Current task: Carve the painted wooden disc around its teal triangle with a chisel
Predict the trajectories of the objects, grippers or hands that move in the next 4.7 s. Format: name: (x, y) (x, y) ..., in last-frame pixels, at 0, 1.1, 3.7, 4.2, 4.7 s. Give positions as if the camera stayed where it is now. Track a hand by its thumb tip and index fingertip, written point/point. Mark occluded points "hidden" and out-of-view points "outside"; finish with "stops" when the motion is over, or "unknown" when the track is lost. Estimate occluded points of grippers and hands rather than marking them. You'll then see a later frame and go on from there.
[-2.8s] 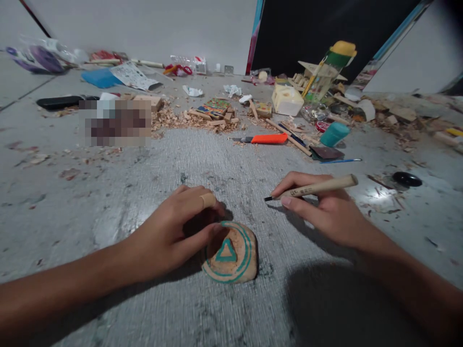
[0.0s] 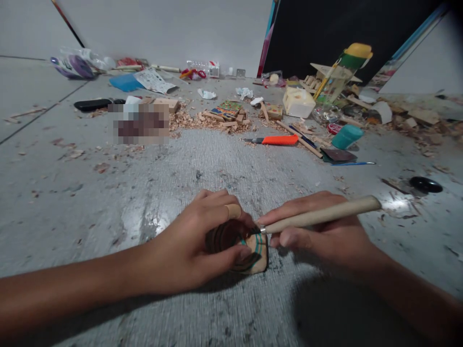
wooden-handled chisel: (318, 217) (309, 216) hidden (265, 245) (320, 255)
left hand: (251, 247)/(255, 236) (238, 210)/(242, 204) (240, 222)/(235, 226) (236, 225)/(234, 229) (231, 205)/(228, 211)
right hand: (267, 241)/(260, 228) (275, 219)/(260, 205) unknown

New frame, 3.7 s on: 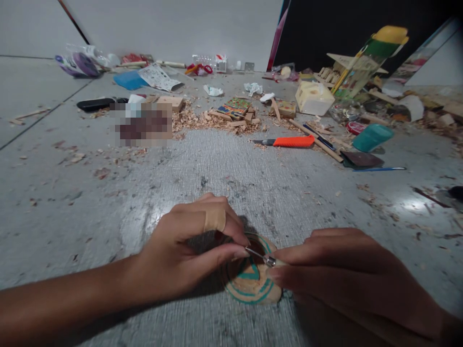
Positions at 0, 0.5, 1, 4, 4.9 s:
wooden-handled chisel: hidden (277, 265) (346, 285) (306, 212) (306, 212)
left hand: (252, 250)/(246, 257) (247, 252)/(245, 260) (241, 228)/(237, 236) unknown

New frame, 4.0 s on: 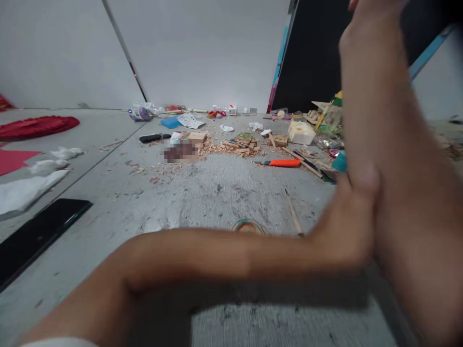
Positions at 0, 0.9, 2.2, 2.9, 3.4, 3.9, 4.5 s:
wooden disc with teal triangle: (248, 227) hidden (247, 218) (252, 223) (257, 226) (258, 227) (238, 202)
wooden-handled chisel: (294, 214) (294, 214) (325, 219) (315, 240) (308, 256) (313, 242) (301, 246)

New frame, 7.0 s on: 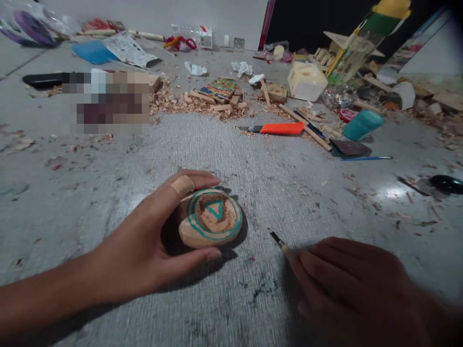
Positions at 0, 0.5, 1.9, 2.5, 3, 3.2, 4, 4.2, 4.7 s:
wooden-handled chisel: (300, 270) (303, 266) (297, 269) (299, 274) (311, 291) (299, 275) (321, 313) (321, 312) (317, 293)
left hand: (217, 248)/(220, 187) (218, 242)/(220, 191) (221, 238)/(223, 196) (222, 238)/(224, 195) (222, 239)/(224, 196) (221, 241)/(223, 196) (219, 241)/(224, 197) (219, 241)/(224, 197) (224, 241)/(224, 197)
right hand: (300, 270)/(301, 298) (303, 281)/(291, 279) (293, 291)/(298, 306) (295, 300)/(296, 304) (297, 284)/(289, 282) (294, 289)/(288, 296) (301, 296)/(297, 300) (298, 294)/(293, 298) (295, 272)/(290, 274)

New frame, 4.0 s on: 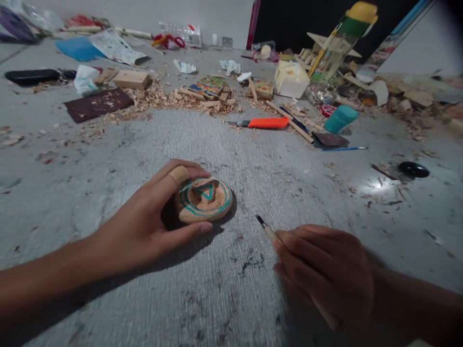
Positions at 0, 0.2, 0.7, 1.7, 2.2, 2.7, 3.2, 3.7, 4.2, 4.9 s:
wooden-handled chisel: (297, 271) (297, 271) (294, 256) (299, 266) (289, 256) (305, 257) (295, 238) (299, 262) (301, 258) (293, 230)
right hand: (280, 258)/(279, 265) (278, 258)/(276, 264) (276, 241)/(273, 246) (281, 253)/(274, 249) (272, 250)/(276, 259) (288, 242)/(297, 264) (289, 223)/(295, 250) (283, 244)/(288, 265) (284, 237)/(290, 257) (284, 219)/(286, 235)

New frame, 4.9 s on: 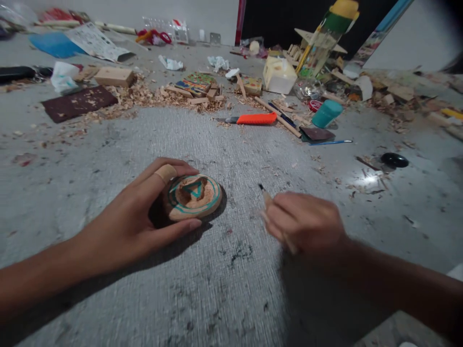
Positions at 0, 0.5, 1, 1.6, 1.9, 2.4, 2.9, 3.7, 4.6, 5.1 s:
wooden disc with teal triangle: (193, 197) (193, 199) (193, 198) (204, 229) (211, 234) (206, 230) (209, 239) (206, 232) (207, 236) (206, 241)
wooden-handled chisel: (279, 221) (290, 261) (292, 282) (308, 233) (306, 241) (306, 248) (307, 252) (283, 252) (280, 257) hidden
left hand: (200, 214)/(200, 178) (197, 217)/(202, 180) (198, 220)/(202, 181) (196, 275)/(211, 194) (198, 287)/(219, 202) (182, 298)/(207, 186) (193, 274)/(223, 208) (197, 269)/(207, 205) (199, 278)/(215, 210) (198, 288)/(213, 214)
right hand: (270, 211)/(272, 226) (274, 254)/(265, 263) (273, 290)/(274, 281) (321, 251)/(273, 231) (306, 257)/(270, 246) (308, 262)/(278, 261) (316, 272)/(276, 258) (276, 259)/(253, 257) (277, 262)/(251, 259) unknown

